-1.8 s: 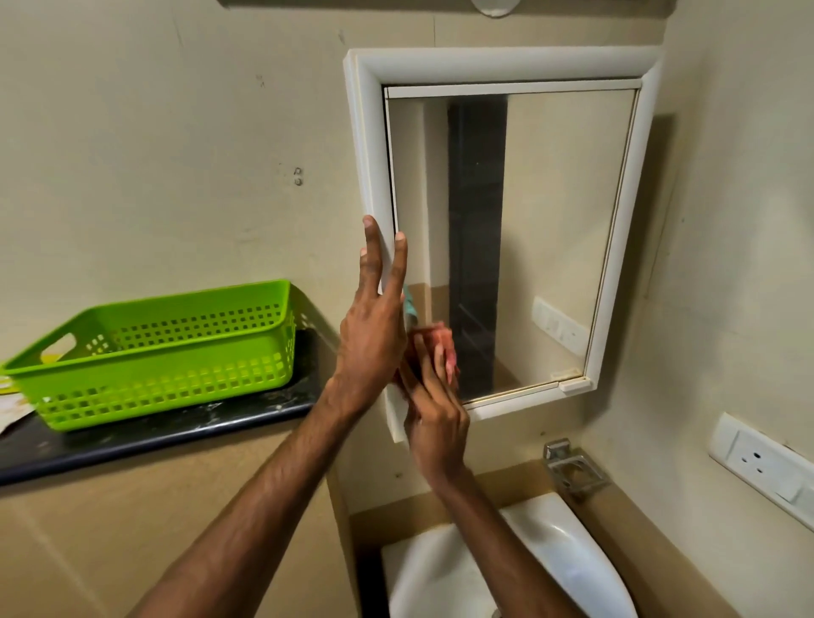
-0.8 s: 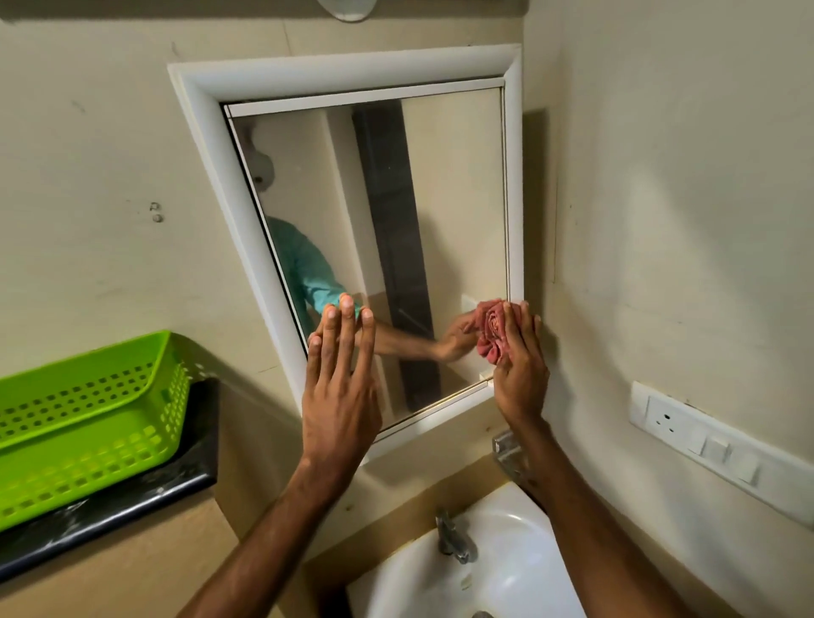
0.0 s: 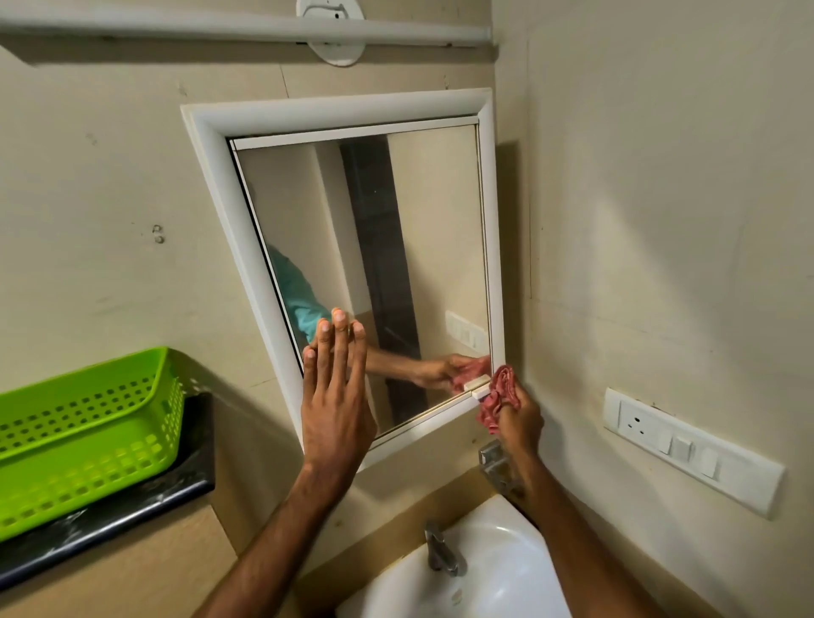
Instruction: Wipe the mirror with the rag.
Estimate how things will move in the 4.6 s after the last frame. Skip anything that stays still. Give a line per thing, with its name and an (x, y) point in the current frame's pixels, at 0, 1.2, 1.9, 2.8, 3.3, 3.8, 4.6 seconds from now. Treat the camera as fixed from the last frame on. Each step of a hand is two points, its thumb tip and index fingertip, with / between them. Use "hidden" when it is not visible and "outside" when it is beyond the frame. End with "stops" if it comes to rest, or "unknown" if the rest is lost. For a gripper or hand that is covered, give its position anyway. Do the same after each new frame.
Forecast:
red checked rag: (499, 395) (448, 378) (340, 347) (359, 304) (408, 403) (375, 175) (447, 391)
left hand: (355, 399)/(350, 329) (306, 419)/(319, 351) (269, 409)/(258, 332) (285, 355)/(265, 295) (304, 351)/(280, 295) (345, 277)/(331, 206) (373, 301)/(353, 217)
right hand: (504, 393)/(505, 379) (446, 402)/(459, 365) (332, 392)/(310, 338) (340, 335)/(339, 283) (404, 452)/(392, 389) (356, 187)/(366, 141) (436, 421)/(459, 372)

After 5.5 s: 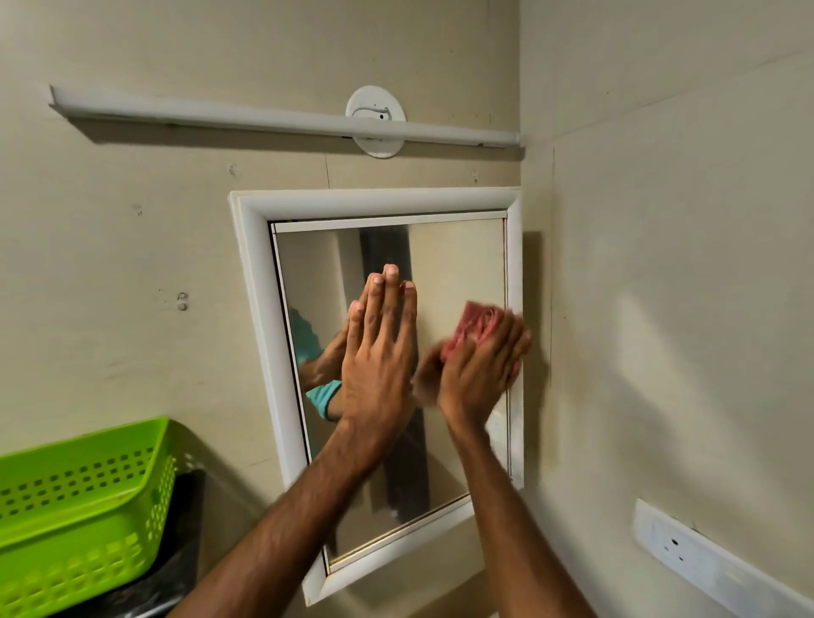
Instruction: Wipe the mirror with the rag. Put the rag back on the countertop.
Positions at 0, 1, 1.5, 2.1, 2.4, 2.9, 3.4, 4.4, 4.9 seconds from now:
red checked rag: (482, 336) (498, 330) (483, 451) (428, 500) (392, 591) outside (129, 573) (99, 550) (77, 569)
left hand: (431, 358)/(401, 284) (421, 371)/(409, 292) (422, 382)/(423, 313) (426, 519)/(418, 463) (373, 598)/(357, 545) outside outside/(30, 612) outside (9, 547)/(17, 534)
right hand: (472, 338)/(510, 320) (492, 326)/(516, 304) (487, 460)/(508, 442) (419, 518)/(420, 489) (405, 568)/(399, 543) outside/(292, 591) (176, 555)/(183, 491) (79, 498)/(69, 494) (49, 532)/(51, 513)

